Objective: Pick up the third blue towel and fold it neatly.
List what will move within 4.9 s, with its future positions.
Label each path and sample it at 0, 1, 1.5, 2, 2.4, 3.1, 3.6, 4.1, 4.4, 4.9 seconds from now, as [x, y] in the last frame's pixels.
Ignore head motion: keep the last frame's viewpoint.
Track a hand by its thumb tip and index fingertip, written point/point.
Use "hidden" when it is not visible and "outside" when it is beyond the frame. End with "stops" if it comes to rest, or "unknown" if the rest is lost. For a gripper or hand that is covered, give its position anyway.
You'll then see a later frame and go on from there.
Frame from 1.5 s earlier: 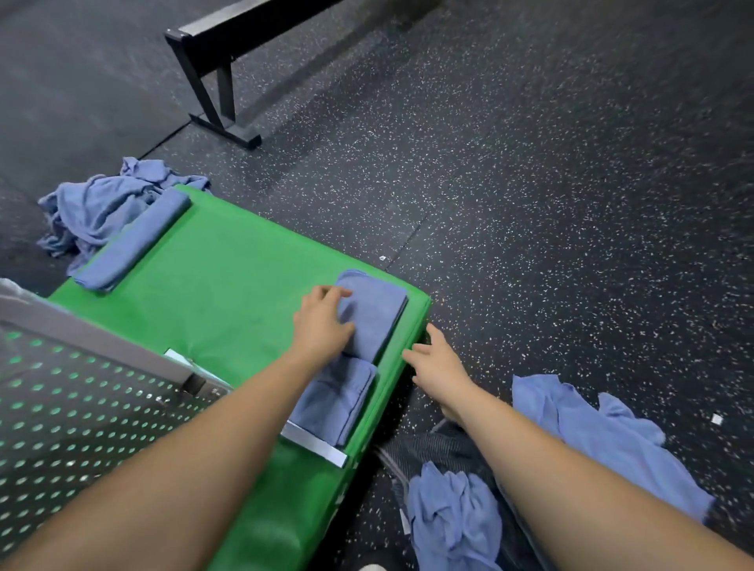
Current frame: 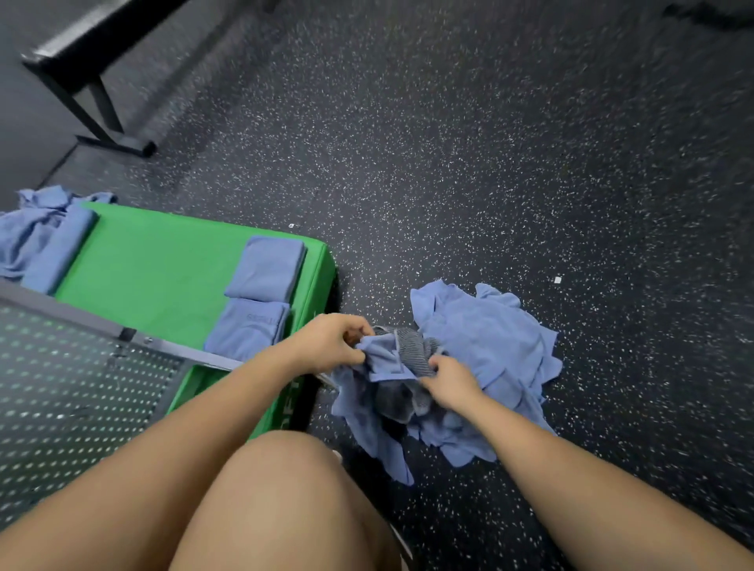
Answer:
blue towel: [368, 394] [598, 252] [743, 357] [717, 344] [700, 308] [698, 279] [690, 324] [683, 363] [674, 362] [706, 369]
grey striped towel: [410, 371] [522, 438] stops
left hand: [356, 361]/[367, 349] [572, 205]/[587, 181] [690, 326]/[669, 299] [622, 278]/[643, 269] [538, 237]/[534, 239] [466, 178]/[462, 192] [544, 207]/[540, 223] [639, 241]/[649, 233] [643, 246]/[662, 229] [656, 244]/[680, 228]
right hand: [423, 381]/[433, 381] [704, 175]/[644, 198] outside outside outside outside outside [674, 244]/[691, 262] [669, 250]/[662, 253] [694, 244]/[715, 264]

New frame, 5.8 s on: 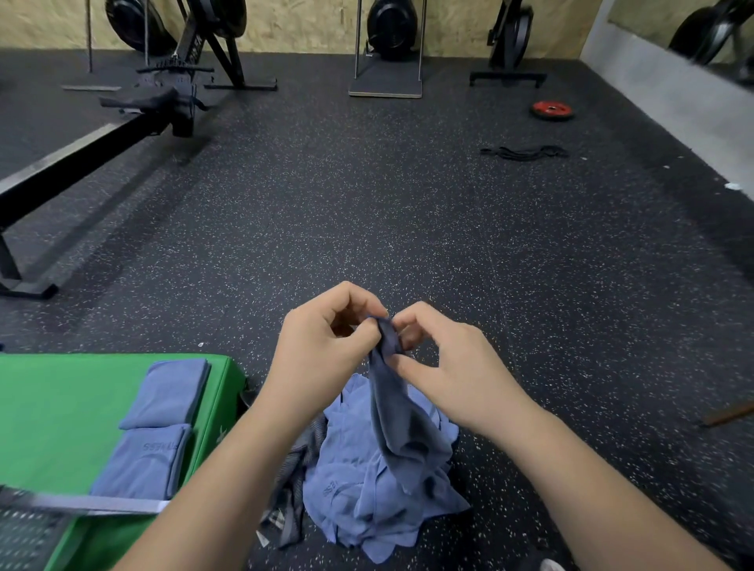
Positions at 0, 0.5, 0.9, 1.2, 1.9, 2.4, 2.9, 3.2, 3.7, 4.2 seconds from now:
blue towel: [401, 412] [391, 405] [383, 393] [391, 384] [396, 391] [384, 384] [391, 382] [405, 369] [413, 354] [400, 362]
left hand: [367, 330]/[382, 321] [353, 333]/[377, 328] [332, 326]/[358, 327] [330, 320]/[359, 320] [333, 324]/[361, 324] [323, 316]/[357, 316] [327, 322]/[350, 327] [326, 321]/[340, 319] [341, 297]/[340, 293] [351, 301]/[356, 290]
right hand: [395, 361]/[395, 341] [417, 403]/[433, 400] [428, 353]/[435, 360] [433, 323]/[452, 347] [437, 331]/[442, 328] [448, 330]/[423, 323] [450, 342]/[456, 348] [435, 304]/[464, 319] [463, 284]/[482, 277] [437, 309]/[447, 278]

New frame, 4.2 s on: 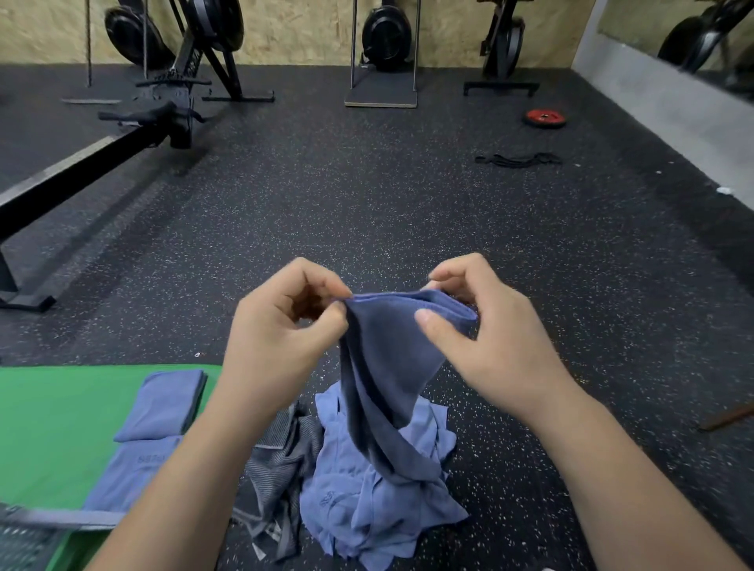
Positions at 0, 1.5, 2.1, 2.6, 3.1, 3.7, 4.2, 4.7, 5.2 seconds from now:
blue towel: [389, 371] [451, 400] [440, 395] [426, 392] [416, 401] [444, 371] [426, 369] [419, 445] [392, 402]
left hand: [340, 310]/[345, 300] [414, 398]/[420, 399] [393, 382]/[400, 381] [404, 374]/[401, 369] [398, 360]/[404, 354] [375, 384]/[366, 390] [337, 358]/[331, 375] [399, 385]/[383, 399] [362, 379]/[339, 385]
right hand: [424, 317]/[434, 287] [433, 309]/[446, 317] [446, 317]/[462, 331] [443, 311]/[452, 316] [429, 317]/[434, 319] [519, 245]/[527, 248] [501, 270]/[509, 268] [412, 392]/[389, 364] [420, 367]/[429, 379]

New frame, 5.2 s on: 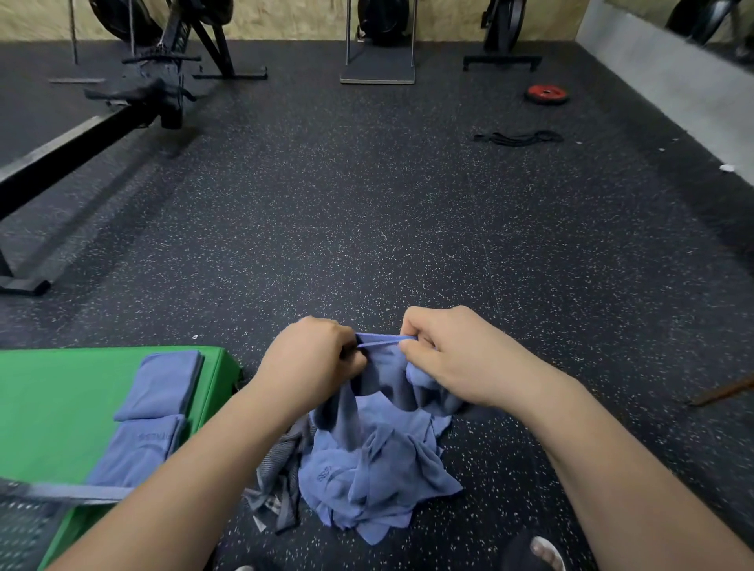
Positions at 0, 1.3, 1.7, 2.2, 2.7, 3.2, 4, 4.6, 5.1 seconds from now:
blue towel: [383, 377] [399, 316] [403, 315] [396, 325] [395, 318] [381, 395] [379, 389] [370, 396] [360, 389]
left hand: [354, 355]/[331, 361] [284, 302]/[261, 320] [272, 311]/[274, 313] [275, 295]/[265, 312] [260, 289]/[257, 283] [280, 304]/[285, 313] [301, 335]/[295, 332] [339, 328]/[324, 333] [362, 337]/[363, 333]
right hand: [410, 342]/[419, 354] [511, 275]/[510, 290] [541, 279]/[538, 290] [534, 289]/[533, 300] [532, 289]/[529, 300] [493, 278]/[491, 288] [450, 334]/[457, 337] [388, 333]/[396, 347] [380, 338]/[381, 348]

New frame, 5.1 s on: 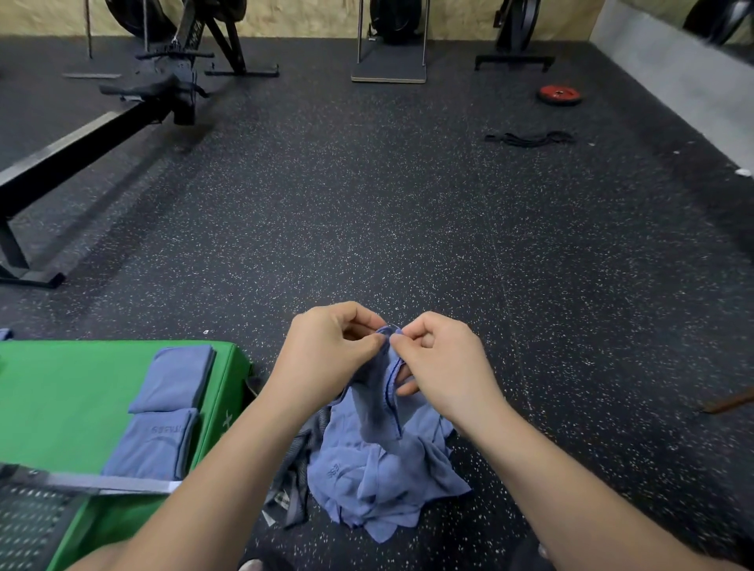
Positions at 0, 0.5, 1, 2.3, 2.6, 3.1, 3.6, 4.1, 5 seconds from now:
blue towel: [379, 389] [371, 383] [414, 365] [407, 344] [400, 332] [389, 362] [383, 395] [434, 348] [424, 295]
left hand: [381, 336]/[383, 333] [379, 331]/[398, 323] [367, 321]/[370, 313] [372, 314]/[353, 328] [347, 299]/[348, 307] [372, 321]/[358, 313] [407, 350]/[390, 318] [391, 368]/[371, 366] [304, 264]/[322, 274]
right hand: [400, 338]/[401, 348] [400, 337]/[402, 316] [419, 302]/[427, 309] [446, 287]/[450, 290] [448, 284]/[450, 285] [421, 321]/[424, 291] [399, 347]/[403, 351] [471, 277]/[475, 287] [545, 238]/[548, 258]

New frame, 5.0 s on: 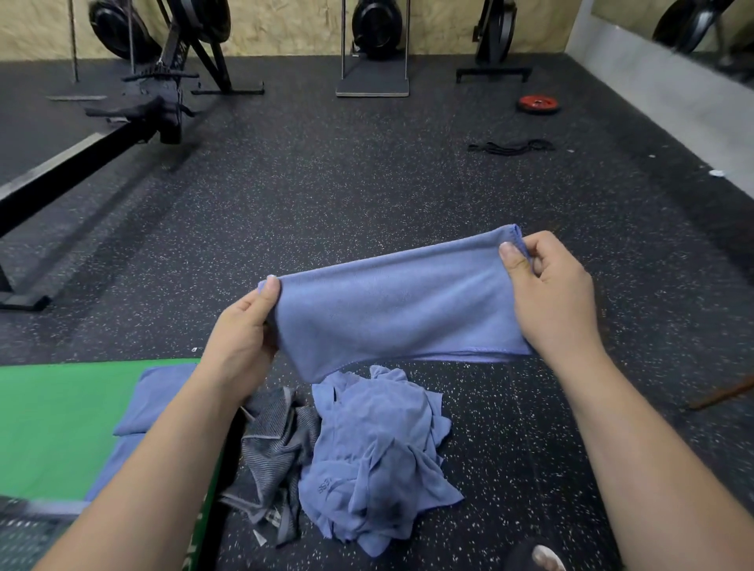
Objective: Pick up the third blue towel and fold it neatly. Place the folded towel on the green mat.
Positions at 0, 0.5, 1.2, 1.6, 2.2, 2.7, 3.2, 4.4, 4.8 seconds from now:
blue towel: [398, 306] [377, 343] [365, 385] [357, 380] [369, 367] [386, 343] [381, 323] [143, 457] [139, 452]
left hand: [281, 280]/[300, 288] [309, 286]/[306, 314] [356, 317]/[370, 319] [369, 321]/[369, 305] [366, 337]/[379, 318] [361, 343]/[335, 344] [328, 308]/[346, 299] [113, 445]/[112, 436] [103, 441]/[103, 429]
right hand: [511, 247]/[515, 266] [443, 284]/[450, 295] [369, 337]/[374, 335] [376, 354]/[359, 333] [375, 357]/[372, 322] [403, 300]/[420, 302] [412, 266]/[427, 286] [162, 459]/[178, 428] [165, 459]/[173, 425]

